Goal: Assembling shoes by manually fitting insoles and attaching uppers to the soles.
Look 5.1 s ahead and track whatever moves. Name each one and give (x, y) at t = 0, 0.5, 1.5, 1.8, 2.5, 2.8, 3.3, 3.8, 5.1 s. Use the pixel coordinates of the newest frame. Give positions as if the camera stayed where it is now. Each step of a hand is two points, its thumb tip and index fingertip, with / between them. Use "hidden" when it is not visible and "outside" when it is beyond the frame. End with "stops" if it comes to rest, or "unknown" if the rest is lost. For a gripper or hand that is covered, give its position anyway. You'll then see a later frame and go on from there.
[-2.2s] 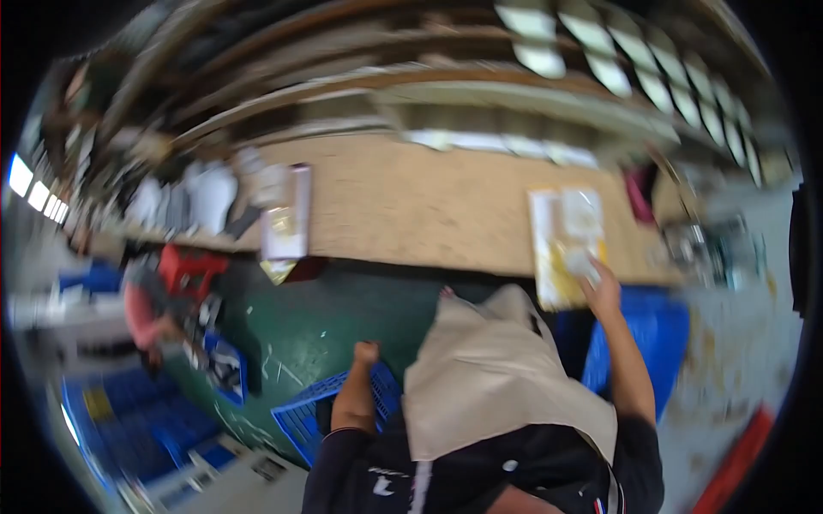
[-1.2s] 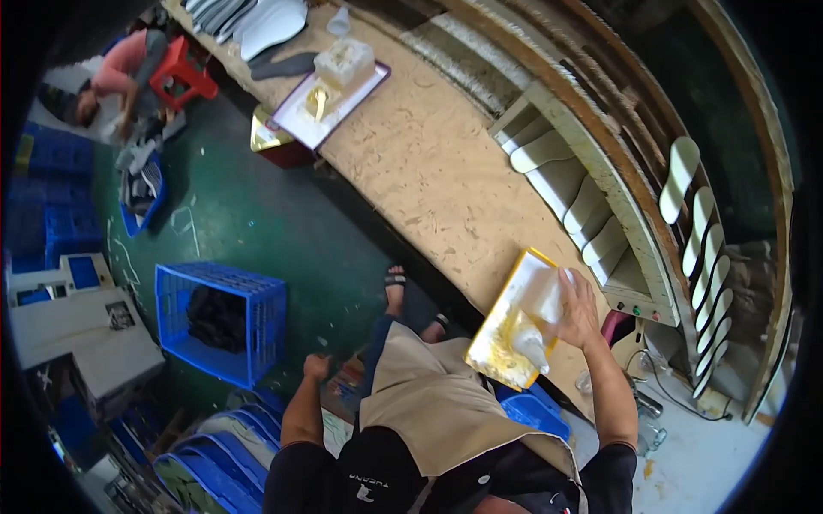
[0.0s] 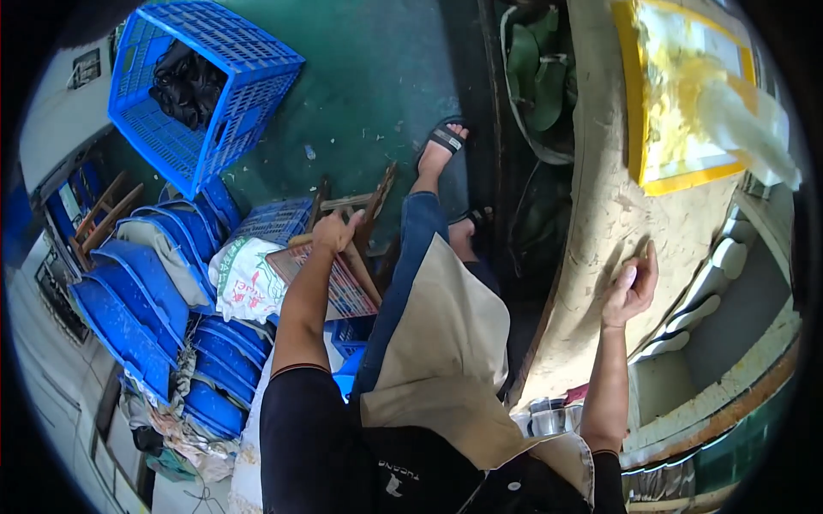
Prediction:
small wooden stool: (341, 257) (350, 248) (385, 151) hidden hidden hidden hidden hidden hidden
black and white shoe sole: (665, 343) (665, 343) (665, 343) (665, 343) (665, 343) (665, 343) (665, 343) (665, 343) (556, 302)
left hand: (362, 218)/(340, 221) (367, 226)/(340, 221) (373, 141)/(346, 153) (374, 169)/(361, 128) (412, 29)/(412, 27) (504, 76)/(512, 63) (545, 134)/(548, 173) (555, 210)/(558, 244) (568, 216)/(590, 197)
right hand: (636, 267)/(653, 243) (621, 269)/(644, 238) (609, 264)/(643, 237) (608, 271)/(640, 250) (506, 289)/(516, 294) (468, 354)/(471, 355) (403, 366)/(408, 373) (409, 391)/(412, 402) (530, 372)/(537, 345)

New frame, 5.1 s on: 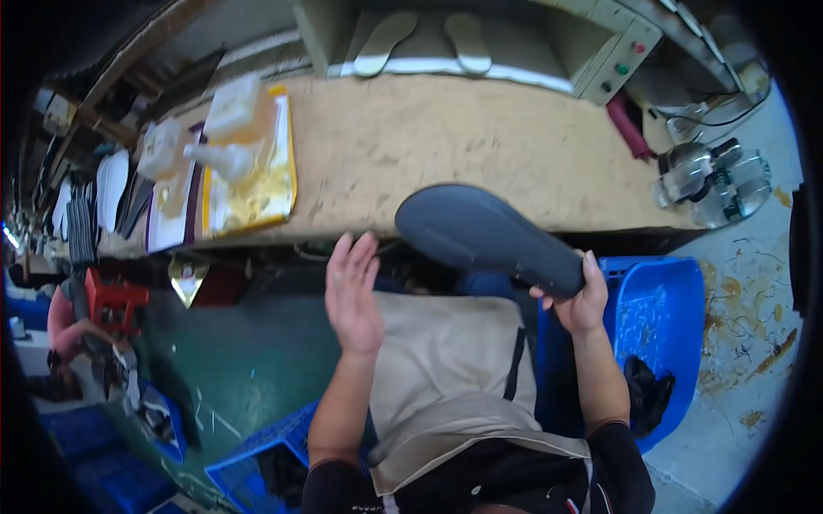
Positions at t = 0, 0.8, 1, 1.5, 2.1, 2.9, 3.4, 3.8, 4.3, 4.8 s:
black and white shoe sole: (489, 239) (413, 307) (409, 311) (422, 326) (419, 267) (398, 297) (463, 290) (440, 283) (437, 308) (456, 243)
left hand: (338, 274)/(351, 240) (342, 305)/(345, 293) (345, 305)/(345, 289) (386, 314)/(376, 288) (390, 322)/(345, 284) (369, 313)/(369, 283) (335, 305)/(370, 286) (285, 338)/(333, 291) (277, 379)/(315, 296) (254, 356)/(300, 287)
right hand: (592, 255)/(555, 249) (498, 317)/(466, 319) (491, 323)/(459, 326) (450, 346)/(430, 332) (449, 306)/(427, 270) (431, 319)/(398, 294) (476, 334)/(457, 302) (456, 339)/(440, 299) (468, 318)/(429, 297) (479, 312)/(454, 269)

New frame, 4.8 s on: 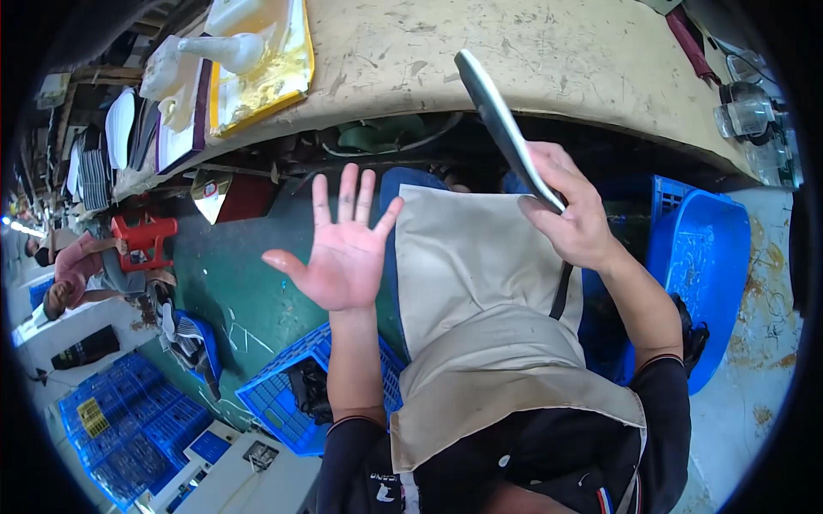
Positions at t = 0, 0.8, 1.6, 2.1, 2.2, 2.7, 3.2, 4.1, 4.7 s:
black and white shoe sole: (508, 131) (420, 198) (693, 85) (683, 91) (680, 87) (694, 112) stops
black strapped sandal: hidden hidden hidden (708, 344) (708, 344) (700, 333) (724, 257) (424, 278) (489, 259)
black and white shoe sole: outside outside outside outside outside outside outside outside (566, 59)
left hand: (264, 257)/(322, 173) (331, 224)/(390, 174) (378, 173)/(434, 163) (425, 137)/(474, 142) (440, 131)/(489, 140) (426, 113)/(466, 112) (647, 327)/(682, 258) (434, 232)/(416, 195) (463, 203)/(462, 182)
right hand: (536, 209)/(508, 151) (486, 245)/(448, 200) (663, 96)/(671, 87) (660, 76)/(660, 74) (660, 72)/(662, 67) (685, 336)/(702, 327) (709, 301)/(715, 306) outside (622, 134)/(619, 87)

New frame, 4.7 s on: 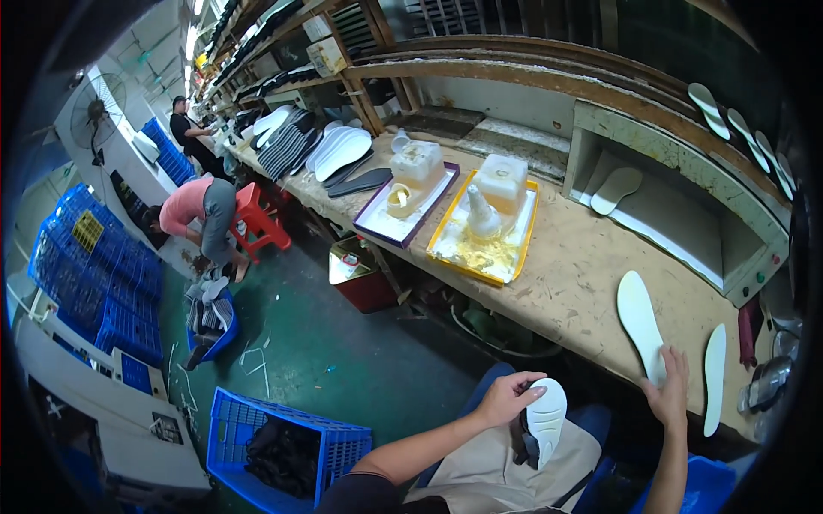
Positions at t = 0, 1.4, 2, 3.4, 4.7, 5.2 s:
black strapped sandal: (541, 421) (539, 385) (540, 404) (547, 395) (545, 401) (540, 402)
black and white shoe sole: (640, 326) (552, 417) (552, 410) (545, 408) (540, 408) (536, 407)
left hand: (533, 391)/(539, 380) (518, 371)/(532, 372) (524, 374)/(539, 376) (506, 382)/(509, 343) (487, 380)/(473, 341) (504, 381)/(508, 339)
right hand: (652, 385)/(664, 352) (561, 424)/(562, 427) (563, 415)/(563, 423) (534, 425)/(542, 433) (544, 408)/(539, 416) (538, 411)/(536, 416)

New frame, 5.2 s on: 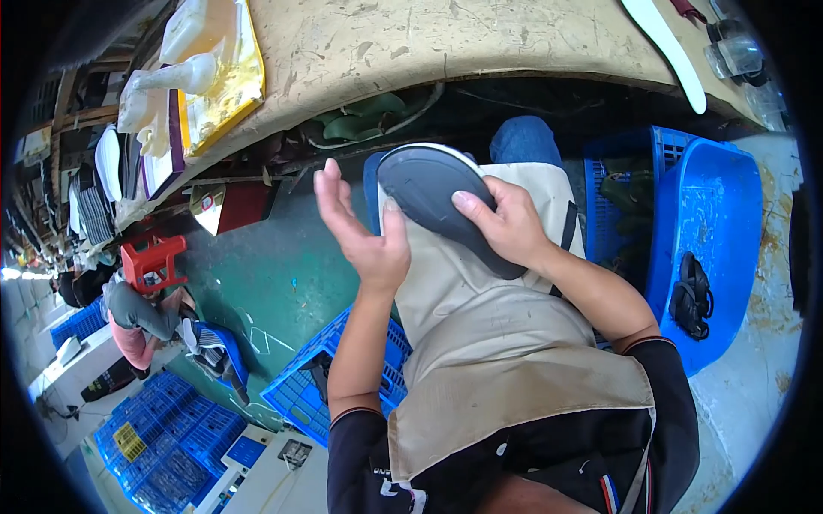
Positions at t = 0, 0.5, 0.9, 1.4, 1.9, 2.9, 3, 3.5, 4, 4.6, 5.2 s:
black strapped sandal: (446, 203) (471, 174) (476, 162) (477, 167) (481, 180) (435, 226) (458, 237) (453, 139) (435, 215) (432, 238) (423, 246)
black and white shoe sole: (447, 209) (447, 229) (430, 191) (434, 209) (446, 245) (437, 239) (460, 252) (459, 166) (484, 227) (453, 223) (446, 234)
left hand: (384, 206)/(328, 168) (390, 231)/(326, 175) (382, 238)/(308, 176) (385, 237)/(309, 172) (373, 225)/(333, 182) (329, 224)/(320, 180) (382, 215)/(380, 172) (346, 196)/(356, 172) (371, 200)/(413, 182) (377, 191)/(396, 183) (382, 201)/(396, 196)
right hand: (463, 202)/(470, 205) (478, 228)/(470, 210) (488, 220)/(470, 206) (491, 228)/(483, 220) (478, 231)/(473, 230) (474, 241)/(476, 240) (493, 247)/(490, 246) (603, 186)/(523, 164) (491, 218)/(470, 185) (458, 223)/(442, 172) (459, 243)/(440, 187)

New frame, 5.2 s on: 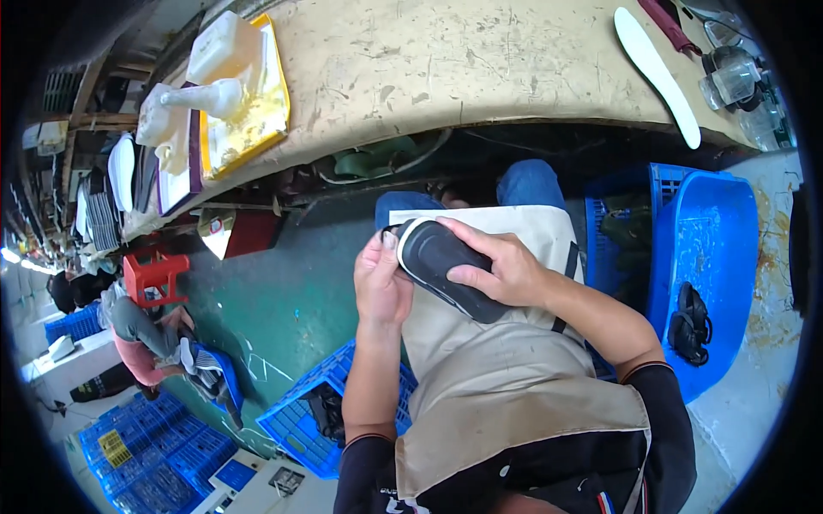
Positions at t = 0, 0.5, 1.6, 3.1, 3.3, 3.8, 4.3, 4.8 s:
black strapped sandal: (431, 280) (455, 256) (485, 178) (473, 250) (473, 250) (464, 250) (432, 226) (472, 238)
black and white shoe sole: (453, 269) (481, 251) (513, 174) (453, 252) (454, 254) (447, 256) (415, 236) (459, 178)
left hand: (392, 236)/(405, 232) (424, 216)/(450, 215) (432, 183)/(422, 147) (443, 226)/(446, 209) (442, 224)/(439, 209) (423, 230)/(424, 216) (387, 205)/(401, 190) (417, 229)/(423, 208)
right hand: (465, 278)/(448, 224) (476, 242)/(470, 187) (512, 195)/(543, 121) (480, 251)/(477, 246) (468, 269)/(467, 261) (494, 276)/(496, 274) (470, 274)/(482, 272) (481, 205)/(470, 173)

